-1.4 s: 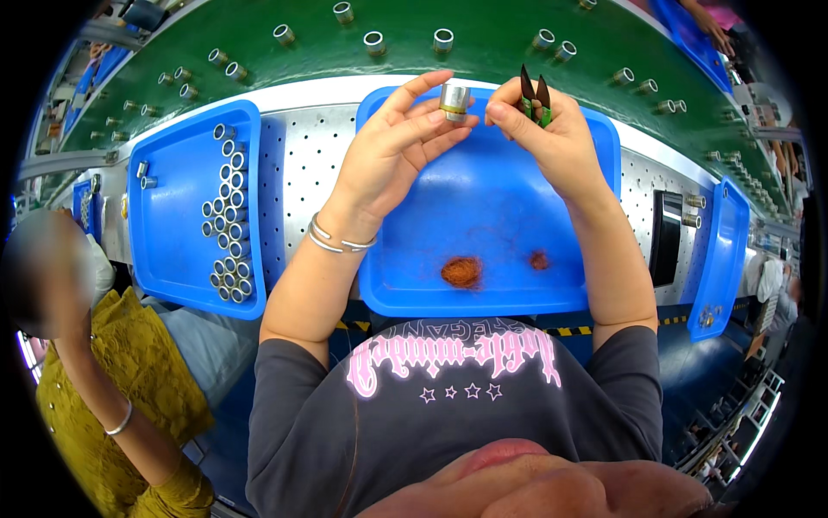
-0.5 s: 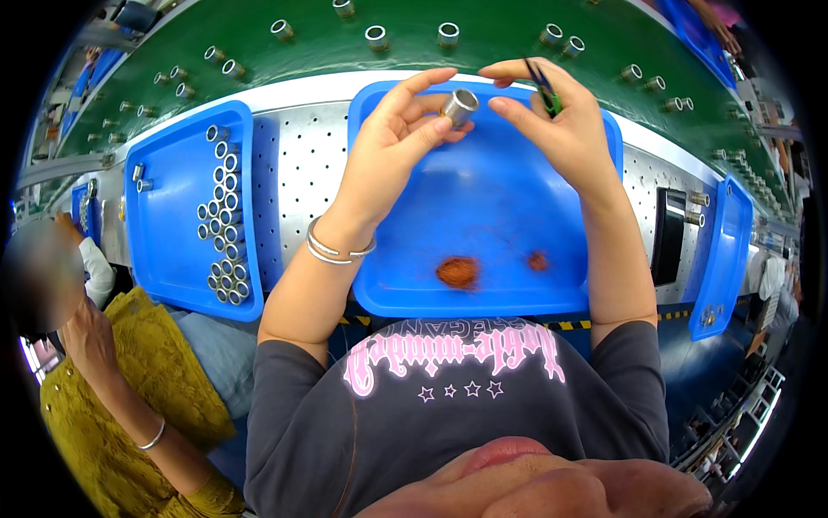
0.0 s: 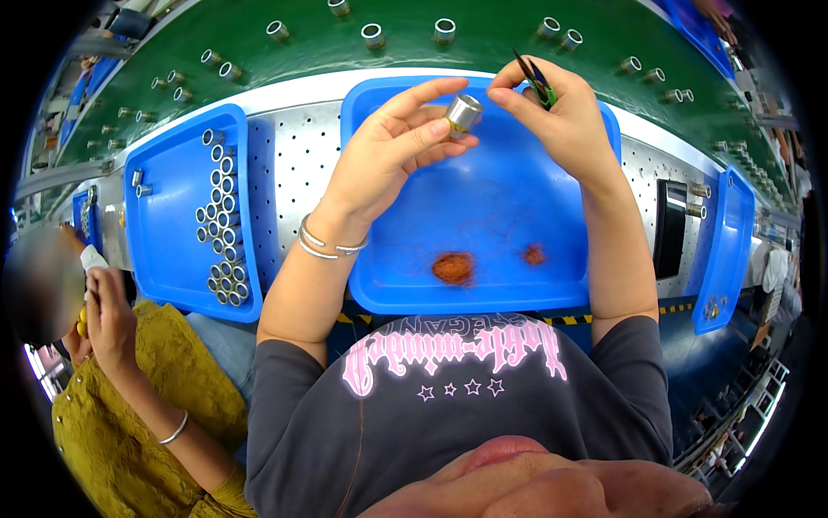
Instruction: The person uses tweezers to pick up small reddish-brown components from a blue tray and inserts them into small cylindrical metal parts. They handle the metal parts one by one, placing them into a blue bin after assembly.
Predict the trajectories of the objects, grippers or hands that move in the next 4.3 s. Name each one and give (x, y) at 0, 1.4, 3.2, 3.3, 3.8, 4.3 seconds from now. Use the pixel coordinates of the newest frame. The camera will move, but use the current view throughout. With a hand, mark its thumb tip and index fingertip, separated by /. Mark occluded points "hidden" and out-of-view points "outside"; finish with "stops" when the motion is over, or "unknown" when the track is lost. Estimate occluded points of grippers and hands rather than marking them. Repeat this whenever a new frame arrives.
green-handled snips: (537, 82) (616, 74) (492, 111) (492, 112) (484, 109) (499, 105)
metal cylinder with yellow band: (463, 113) (449, 108) (429, 93) (429, 92) (425, 94) (432, 100)
left hand: (449, 122)/(457, 84) (443, 127)/(451, 82) (431, 113)/(423, 67) (432, 114)/(424, 68) (423, 106)/(423, 65) (424, 107)/(431, 74)
right hand: (498, 99)/(498, 94) (588, 57)/(574, 54) (471, 118)/(473, 97) (473, 117)/(474, 98) (460, 119)/(463, 103) (471, 102)/(470, 90)

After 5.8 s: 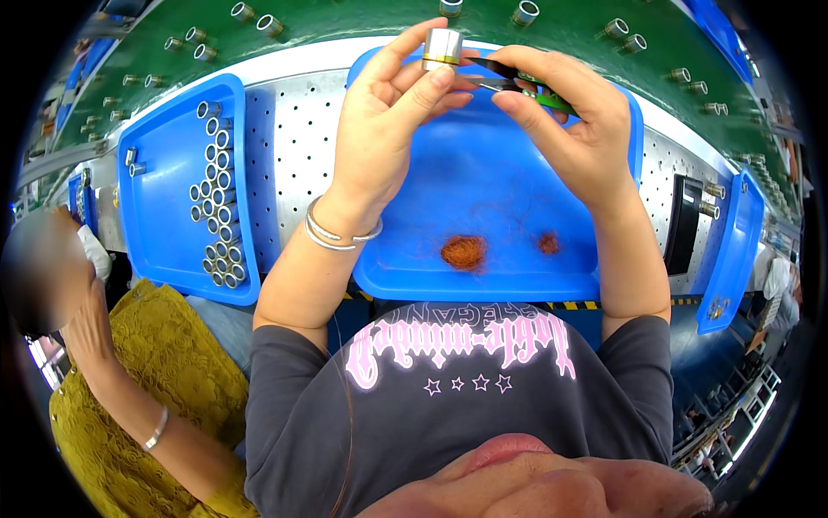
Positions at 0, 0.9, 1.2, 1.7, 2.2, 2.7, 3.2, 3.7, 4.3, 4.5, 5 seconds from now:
green-handled snips: (520, 84) (522, 84) (548, 81) (601, 2) (502, 13) (527, 58) (503, 92) (535, 71) (555, 58) (569, 49) (585, 41)
metal cylinder with yellow band: (442, 49) (471, 59) (516, 68) (592, 1) (594, 15) stops
metal cylinder with yellow band: (450, 5) (450, 5) (450, 5) (450, 5) (473, 4) (425, 91) (448, 96) (419, 44) (524, 95) (494, 74) (488, 97)
left hand: (449, 70)/(442, 26) (460, 81)/(446, 24) (468, 92)/(459, 33) (496, 119)/(502, 72) (499, 120)/(510, 93) (467, 86)/(461, 31) (473, 102)/(469, 41) (431, 61)/(440, 26) (487, 106)/(480, 42) (471, 91)/(474, 44) (483, 105)/(484, 52)
right hand: (504, 95)/(502, 55) (500, 89)/(491, 65) (502, 86)/(496, 64) (588, 4)/(590, 4) (503, 17)/(497, 2) (496, 64)/(482, 51) (483, 96)/(471, 73) (500, 84)/(498, 80) (513, 72)/(504, 64) (523, 61)/(520, 64) (531, 46)/(519, 54)

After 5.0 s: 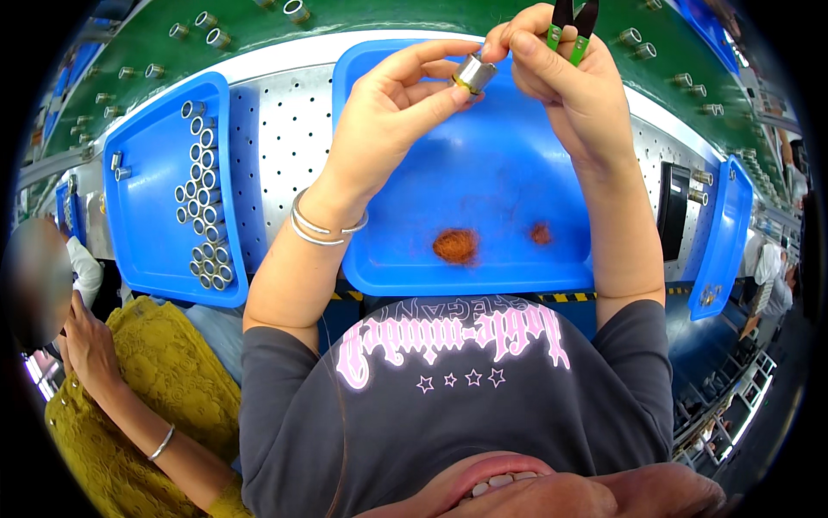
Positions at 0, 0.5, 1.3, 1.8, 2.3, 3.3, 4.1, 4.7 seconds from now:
green-handled snips: (569, 28) (653, 30) (633, 51) (499, 61) (499, 62) (503, 58) (510, 77) (497, 63)
metal cylinder with yellow band: (475, 74) (456, 60) (466, 72) (423, 23) (423, 28) (421, 36) (414, 41) (397, 20)
left hand: (467, 95)/(468, 43) (451, 80)/(456, 33) (459, 96)/(458, 49) (426, 57)/(420, 19) (430, 62)/(425, 21) (420, 55)/(429, 24) (442, 79)/(450, 34) (429, 59)/(419, 19)
right hand: (515, 35)/(503, 43) (622, 10)/(609, 7) (626, 32)/(590, 7) (479, 66)/(478, 46) (480, 66)/(477, 51) (476, 68)/(478, 49) (493, 78)/(486, 52) (477, 72)/(481, 35)

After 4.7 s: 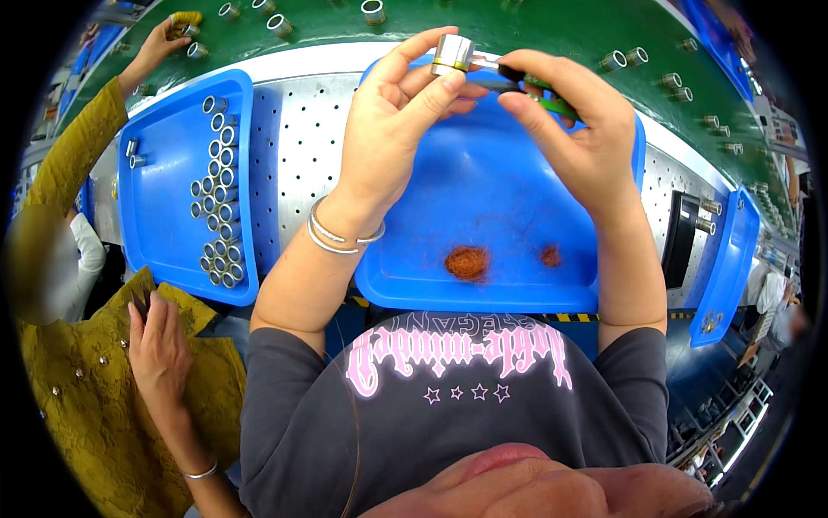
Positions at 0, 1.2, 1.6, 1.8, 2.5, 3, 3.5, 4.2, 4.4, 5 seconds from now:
green-handled snips: (528, 89) (526, 89) (528, 89) (530, 90) (632, 38) (604, 55) (585, 44) (545, 48) (552, 75) (585, 71)
metal cylinder with yellow band: (453, 54) (461, 63) (462, 63) (464, 62) (593, 28) (600, 38) (608, 42) (620, 49) stops
metal cylinder with yellow band: (373, 12) (373, 12) (373, 12) (373, 12) (373, 12) (373, 12) (373, 12) (479, 63) (487, 90) (475, 75)
left hand: (461, 78)/(452, 35) (476, 94)/(458, 36) (479, 95)/(461, 37) (479, 95)/(461, 36) (479, 110)/(478, 56) (502, 155)/(522, 130) (494, 157)/(510, 133) (472, 85)/(462, 44) (494, 117)/(493, 60) (479, 95)/(479, 48)
right hand: (508, 97)/(515, 59) (512, 94)/(507, 73) (512, 94)/(510, 74) (513, 93)/(511, 73) (600, 29)/(602, 27) (589, 56)/(601, 53) (559, 70)/(542, 46) (508, 59)/(505, 49) (514, 87)/(510, 68) (531, 79)/(526, 78)

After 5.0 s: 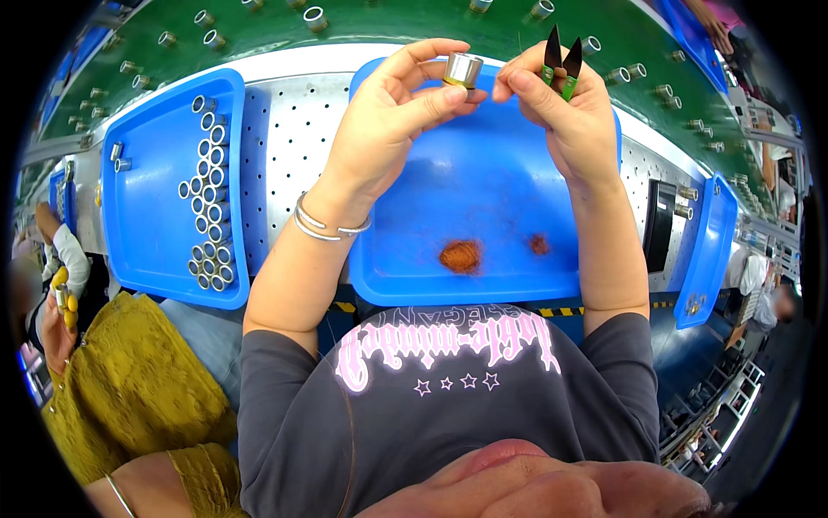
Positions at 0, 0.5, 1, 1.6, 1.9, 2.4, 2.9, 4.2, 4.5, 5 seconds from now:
green-handled snips: (560, 66) (542, 85) (558, 70) (567, 67) (573, 47) (652, 79) (574, 69) (515, 84) (490, 93) (503, 95)
metal cylinder with yellow band: (462, 71) (458, 63) (488, 92) (471, 80) (493, 105) (472, 78) (462, 69) (449, 61) (447, 67) (457, 73)
left hand: (463, 90)/(462, 48) (455, 81)/(447, 34) (477, 108)/(480, 62) (466, 97)/(467, 56) (482, 122)/(486, 76) (468, 96)/(468, 55) (456, 84)/(457, 49) (447, 77)/(441, 40) (448, 89)/(445, 50) (461, 91)/(464, 53)
right hand: (511, 74)/(506, 74) (505, 92)/(498, 81) (522, 87)/(525, 82) (525, 74)/(520, 78) (536, 46)/(527, 57) (630, 60)/(619, 62) (579, 52)/(547, 40) (495, 85)/(492, 67) (468, 105)/(477, 83) (485, 94)/(490, 87)

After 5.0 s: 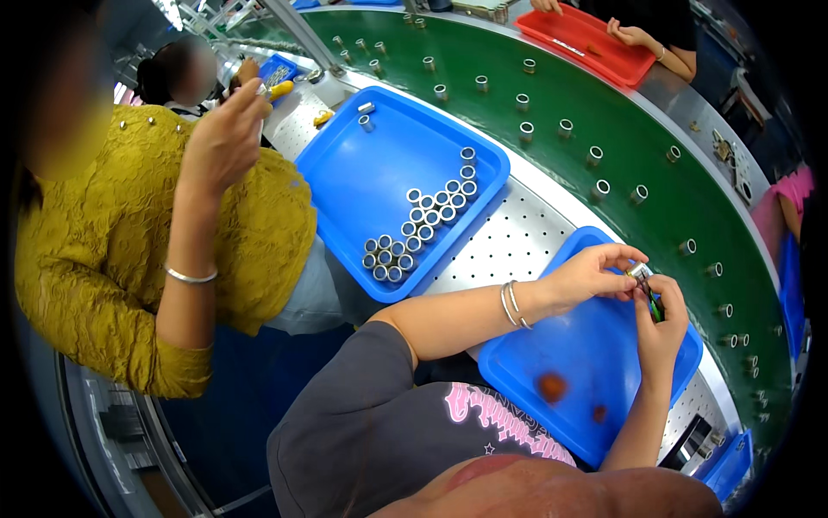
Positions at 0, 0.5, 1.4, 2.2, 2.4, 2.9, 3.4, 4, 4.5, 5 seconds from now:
green-handled snips: (651, 300) (661, 300) (667, 297) (673, 296) (670, 293) (660, 289) (655, 291) (656, 294) (653, 300) (662, 291)
left hand: (633, 284)/(645, 260) (631, 273)/(640, 255) (631, 293)/(646, 274) (634, 290)/(643, 261) (628, 281)/(625, 265) (623, 277)/(620, 275) (621, 275)/(617, 274) (622, 277)/(619, 276) (624, 289)/(618, 287) (628, 273)/(624, 280)
right hand: (642, 294)/(647, 291) (647, 294)/(656, 288) (657, 286)/(656, 286) (655, 287)/(655, 291) (649, 284)/(650, 289) (639, 283)/(640, 285) (635, 284)/(638, 286) (638, 287)/(642, 290) (638, 290)/(640, 289) (650, 283)/(651, 280)

